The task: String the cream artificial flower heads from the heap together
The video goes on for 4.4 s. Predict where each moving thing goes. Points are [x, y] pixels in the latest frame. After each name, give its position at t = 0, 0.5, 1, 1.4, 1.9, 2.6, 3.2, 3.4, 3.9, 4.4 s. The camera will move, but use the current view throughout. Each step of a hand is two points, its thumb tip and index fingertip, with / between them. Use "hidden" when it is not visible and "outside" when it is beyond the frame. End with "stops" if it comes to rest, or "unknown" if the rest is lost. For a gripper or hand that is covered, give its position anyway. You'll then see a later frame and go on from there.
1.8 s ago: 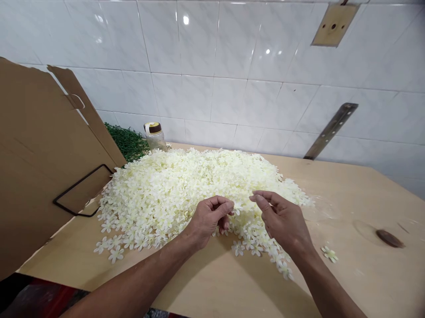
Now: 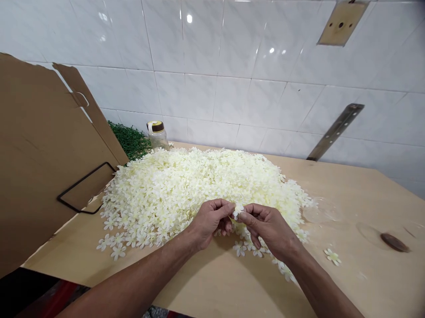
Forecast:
left hand: [238, 203]/[233, 216] [232, 198]/[229, 210] [232, 198]/[228, 208] [232, 200]/[229, 208] [233, 202]/[230, 210] [236, 205]/[234, 213] [234, 201]/[232, 212] [238, 204]/[238, 214] [241, 207]/[236, 216] [232, 197]/[228, 209]
right hand: [239, 212]/[242, 224] [239, 213]/[241, 225] [244, 208]/[246, 224] [247, 207]/[248, 215] [254, 196]/[258, 190] [238, 209]/[237, 214] [242, 207]/[247, 223] [243, 207]/[246, 223] [239, 207]/[246, 224] [244, 208]/[245, 221]

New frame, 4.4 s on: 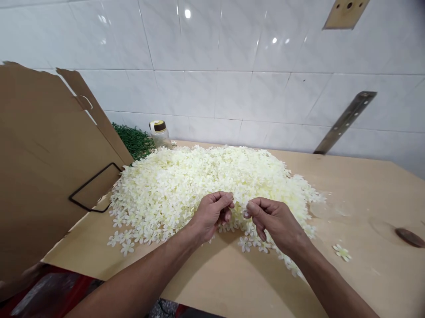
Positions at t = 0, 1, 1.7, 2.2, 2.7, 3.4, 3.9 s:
left hand: [235, 193]/[231, 205] [236, 194]/[232, 205] [241, 204]/[240, 211] [239, 202]/[238, 211] [237, 200]/[237, 209] [263, 249]/[264, 241] [257, 239]/[265, 236]
right hand: [247, 203]/[249, 217] [261, 191]/[260, 203] [240, 208]/[241, 208] [242, 207]/[248, 215] [250, 202]/[250, 210] [259, 194]/[258, 189] unknown

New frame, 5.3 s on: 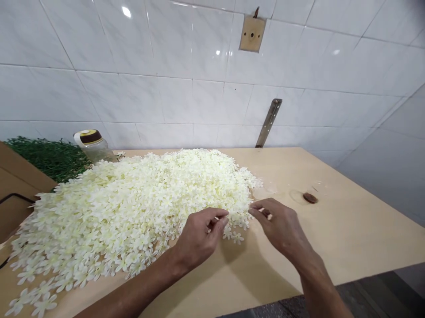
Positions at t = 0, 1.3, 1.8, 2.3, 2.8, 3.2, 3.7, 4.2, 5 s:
left hand: [227, 220]/[231, 216] [198, 194]/[198, 203] [197, 193]/[199, 199] [200, 194]/[198, 200] [200, 193]/[200, 201] [200, 193]/[199, 206] [197, 192]/[198, 203] [200, 194]/[201, 203] [194, 190]/[197, 198]
right hand: [252, 209]/[250, 212] [200, 196]/[202, 199] [201, 196]/[208, 206] [200, 197]/[201, 201] [197, 199]/[204, 211] [200, 198]/[207, 211] [198, 199]/[199, 194] [204, 196]/[202, 202] [212, 187]/[211, 194]

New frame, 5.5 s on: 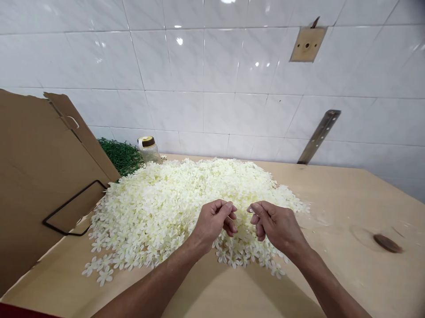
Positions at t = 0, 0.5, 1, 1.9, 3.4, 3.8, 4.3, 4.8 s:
right hand: [252, 205]/[251, 219] [247, 209]/[245, 213] [240, 215]/[238, 196] [244, 210]/[239, 209] [252, 201]/[252, 215] [249, 207]/[247, 204] [241, 212]/[238, 212] [244, 210]/[240, 214]

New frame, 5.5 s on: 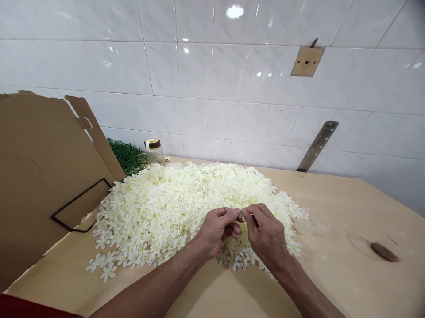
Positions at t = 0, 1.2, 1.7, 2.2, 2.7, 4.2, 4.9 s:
right hand: [247, 211]/[242, 217] [246, 211]/[243, 218] [246, 211]/[244, 220] [245, 208]/[245, 218] [250, 205]/[253, 222] [245, 213]/[243, 218] [241, 214]/[241, 218]

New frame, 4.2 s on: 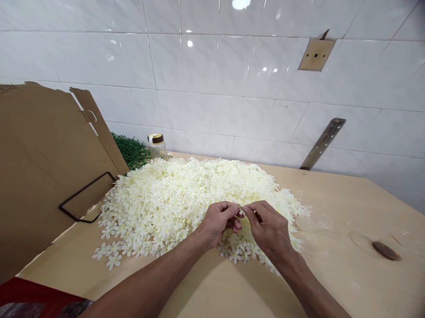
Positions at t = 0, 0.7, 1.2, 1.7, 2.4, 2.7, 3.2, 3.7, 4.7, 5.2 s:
left hand: [244, 206]/[242, 213] [241, 203]/[240, 213] [243, 205]/[242, 212] [241, 203]/[240, 212] [240, 205]/[238, 214] [238, 201]/[240, 209] [235, 199]/[241, 210] [236, 199]/[240, 210] [241, 203]/[238, 210] [243, 205]/[243, 213]
right hand: [247, 208]/[245, 213] [243, 209]/[243, 213] [247, 206]/[243, 211] [246, 205]/[247, 201] [241, 209]/[244, 219] [241, 210]/[245, 221] [242, 210]/[248, 223] [242, 208]/[244, 219] [242, 207]/[241, 211] [242, 209]/[246, 221]

